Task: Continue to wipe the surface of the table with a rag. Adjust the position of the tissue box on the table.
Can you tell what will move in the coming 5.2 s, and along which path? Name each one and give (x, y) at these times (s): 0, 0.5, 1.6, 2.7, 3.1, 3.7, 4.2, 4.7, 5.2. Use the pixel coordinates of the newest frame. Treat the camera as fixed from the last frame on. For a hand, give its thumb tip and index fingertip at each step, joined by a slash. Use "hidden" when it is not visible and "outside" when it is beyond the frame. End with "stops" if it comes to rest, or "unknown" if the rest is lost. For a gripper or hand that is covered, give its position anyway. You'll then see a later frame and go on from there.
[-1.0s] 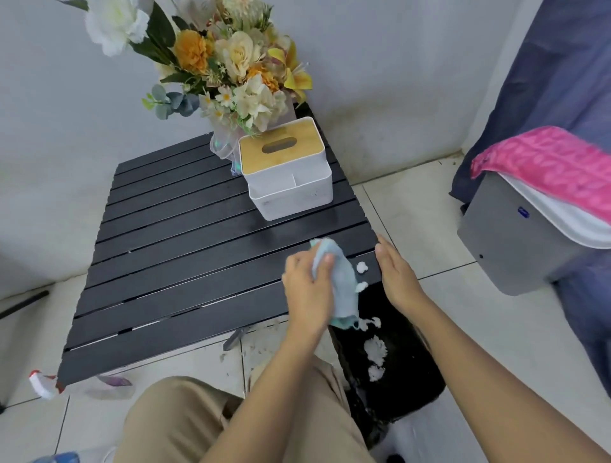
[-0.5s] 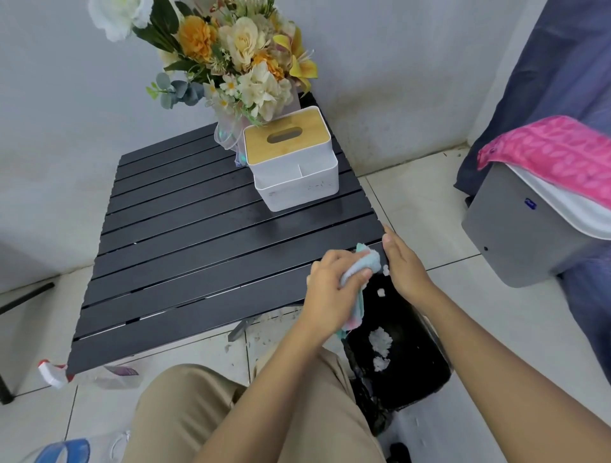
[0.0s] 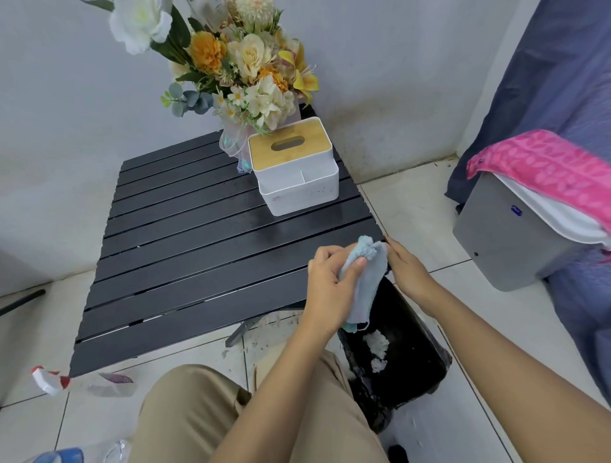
light blue rag: (364, 280) (351, 275) (119, 250) (202, 245) (282, 268) stops
white tissue box with wooden lid: (294, 167) (294, 167) (294, 167) (294, 167) (294, 167) (294, 163) (194, 199) (172, 168) (170, 160)
left hand: (361, 255)/(370, 250) (350, 259)/(354, 259) (125, 244)/(122, 245) (206, 248)/(204, 242) (272, 226)/(279, 221) (265, 157)/(268, 161) (161, 199)/(172, 196) (140, 167)/(151, 172) (133, 157)/(139, 173)
right hand: (384, 242)/(379, 234) (387, 246)/(382, 234) (239, 255)/(246, 243) (333, 249)/(324, 231) (327, 206)/(337, 195) (317, 146)/(313, 155) (208, 189)/(215, 175) (182, 161)/(194, 144) (195, 156)/(218, 147)

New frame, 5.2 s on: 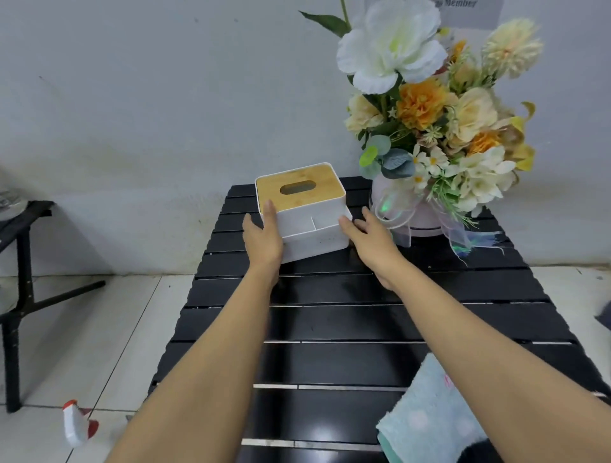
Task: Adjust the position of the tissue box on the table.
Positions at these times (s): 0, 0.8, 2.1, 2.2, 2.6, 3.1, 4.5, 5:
light blue rag: (430, 418) (268, 302) (536, 416) (455, 366) (536, 411) (347, 362) (439, 434) (439, 434)
left hand: (266, 200)/(258, 213) (278, 327)/(275, 315) (559, 446)/(585, 424) (476, 398)/(487, 371) (559, 454)/(591, 434) (380, 418)/(384, 383) (445, 376)/(424, 347) (274, 236)/(258, 239)
right hand: (340, 216)/(360, 206) (501, 344)/(486, 318) (576, 339)/(557, 311) (576, 337)/(556, 311) (572, 336)/(552, 311) (579, 336)/(557, 310) (515, 369)/(489, 361) (354, 243)/(361, 233)

